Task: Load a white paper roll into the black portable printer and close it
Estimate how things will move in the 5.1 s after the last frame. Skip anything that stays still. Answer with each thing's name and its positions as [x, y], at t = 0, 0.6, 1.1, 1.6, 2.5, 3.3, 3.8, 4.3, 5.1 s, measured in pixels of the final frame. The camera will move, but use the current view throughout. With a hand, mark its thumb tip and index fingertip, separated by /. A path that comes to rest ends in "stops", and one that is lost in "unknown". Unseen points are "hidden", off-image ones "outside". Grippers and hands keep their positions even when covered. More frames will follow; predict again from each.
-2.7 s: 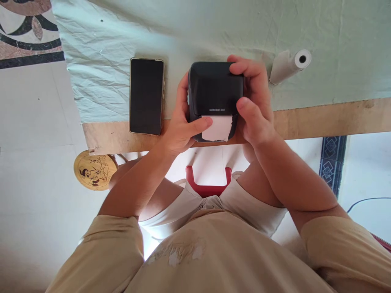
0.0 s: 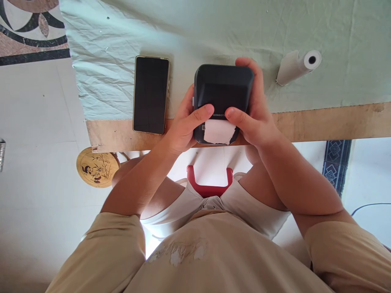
white paper roll with wide black core: [219, 131] [219, 131] [221, 128] [218, 129] [223, 104] [306, 48] [265, 69] [257, 73] [258, 76]
left hand: [211, 99]/[216, 87] [211, 100]/[217, 86] [192, 87]/[214, 87] [190, 84]/[215, 86] [201, 91]/[216, 87] [192, 86]/[215, 87] [188, 84]/[215, 82] [188, 82]/[219, 85] [193, 83]/[218, 84]
right hand: [232, 114]/[237, 63] [231, 114]/[236, 64] [236, 110]/[242, 56] [226, 126]/[241, 54] [231, 105]/[222, 94] [287, 54]/[291, 45] [245, 76]/[251, 65] [245, 85]/[248, 60] [280, 80]/[295, 51]

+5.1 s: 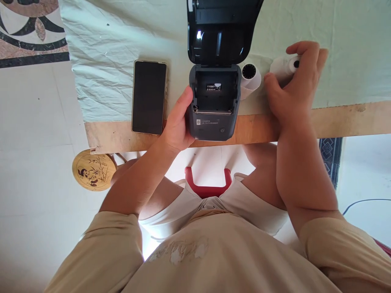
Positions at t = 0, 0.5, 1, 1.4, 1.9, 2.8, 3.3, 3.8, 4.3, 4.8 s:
white paper roll with narrow core: [285, 68] [318, 55] [262, 73] [226, 85] [222, 95] [216, 104] [222, 111] [218, 117] [217, 127] [210, 134]
left hand: [189, 86]/[213, 87] [186, 83]/[220, 84] [205, 97]/[209, 86] [210, 99]/[213, 85] [209, 98]/[211, 87] [216, 116]/[204, 80] [221, 127]/[202, 70] [216, 124]/[196, 72] [216, 124]/[195, 67] [190, 98]/[195, 65]
right hand: [271, 83]/[283, 57] [260, 86]/[259, 65] unknown

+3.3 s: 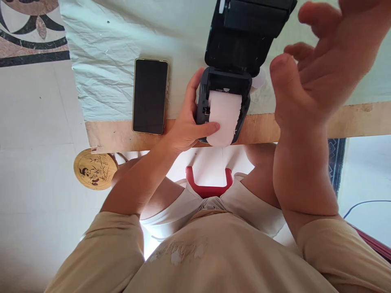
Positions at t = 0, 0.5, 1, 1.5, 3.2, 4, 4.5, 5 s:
black portable printer: [224, 96] [220, 94] [219, 97] [214, 101] [219, 99] [222, 99] [219, 100] [222, 98]
white paper roll with narrow core: [224, 110] [219, 116] [218, 127] [210, 135] [214, 130] [223, 103] [256, 82] [319, 53]
left hand: [223, 127]/[204, 67] [219, 124]/[198, 70] [219, 123]/[197, 64] [193, 97]/[198, 63] [189, 82]/[211, 79] [208, 94]/[213, 71] [207, 93]/[212, 70] [203, 91]/[211, 69]
right hand: [277, 64]/outside [236, 98]/[238, 89] [236, 108]/[231, 99] [225, 116]/[226, 72] [228, 114]/[229, 74] [231, 107]/[226, 98] [256, 101]/[267, 60] [295, 59]/[310, 56]

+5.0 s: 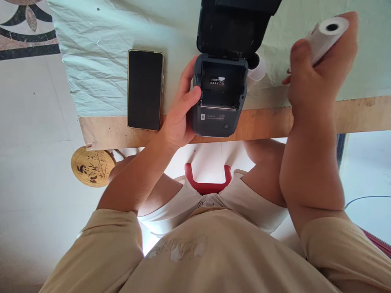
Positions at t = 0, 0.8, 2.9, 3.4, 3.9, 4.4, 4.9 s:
white paper roll with wide black core: [256, 68] [256, 68] [263, 50] [255, 61] [253, 63] [308, 19] [225, 77]
white paper roll with narrow core: [321, 42] [306, 47] stops
left hand: [199, 84]/[207, 60] [191, 83]/[202, 55] [197, 83]/[204, 57] [197, 82]/[204, 57] [199, 83]/[204, 57] [201, 84]/[204, 53] [205, 84]/[206, 57]
right hand: [296, 50]/[312, 47] [271, 82]/[267, 34] [247, 68]/[258, 24] [241, 68]/[244, 34] [239, 73]/[241, 47] [287, 49]/outside [232, 87]/[228, 89]

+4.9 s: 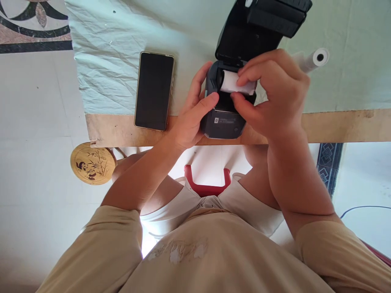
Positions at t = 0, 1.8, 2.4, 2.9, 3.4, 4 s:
black portable printer: [228, 97] [232, 88] [227, 96] stops
white paper roll with wide black core: [236, 82] [229, 104] [221, 125] stops
left hand: [216, 89]/[219, 63] [226, 112]/[217, 67] [213, 92]/[218, 66] [216, 92]/[226, 85] [199, 78]/[228, 75] [198, 84]/[218, 86]
right hand: [242, 92]/[239, 94] [275, 73]/[284, 50] [239, 104]/[246, 56] unknown

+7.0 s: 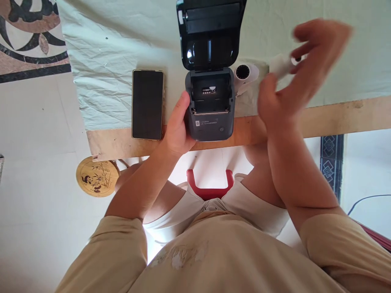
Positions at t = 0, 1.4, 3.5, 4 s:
black portable printer: [210, 99] [212, 101] [211, 100] [220, 103]
white paper roll with narrow core: [284, 65] hidden [212, 107] [220, 116]
left hand: [183, 90]/[209, 91] [191, 91]/[212, 91] [212, 116]/[199, 83] [217, 130]/[205, 84]

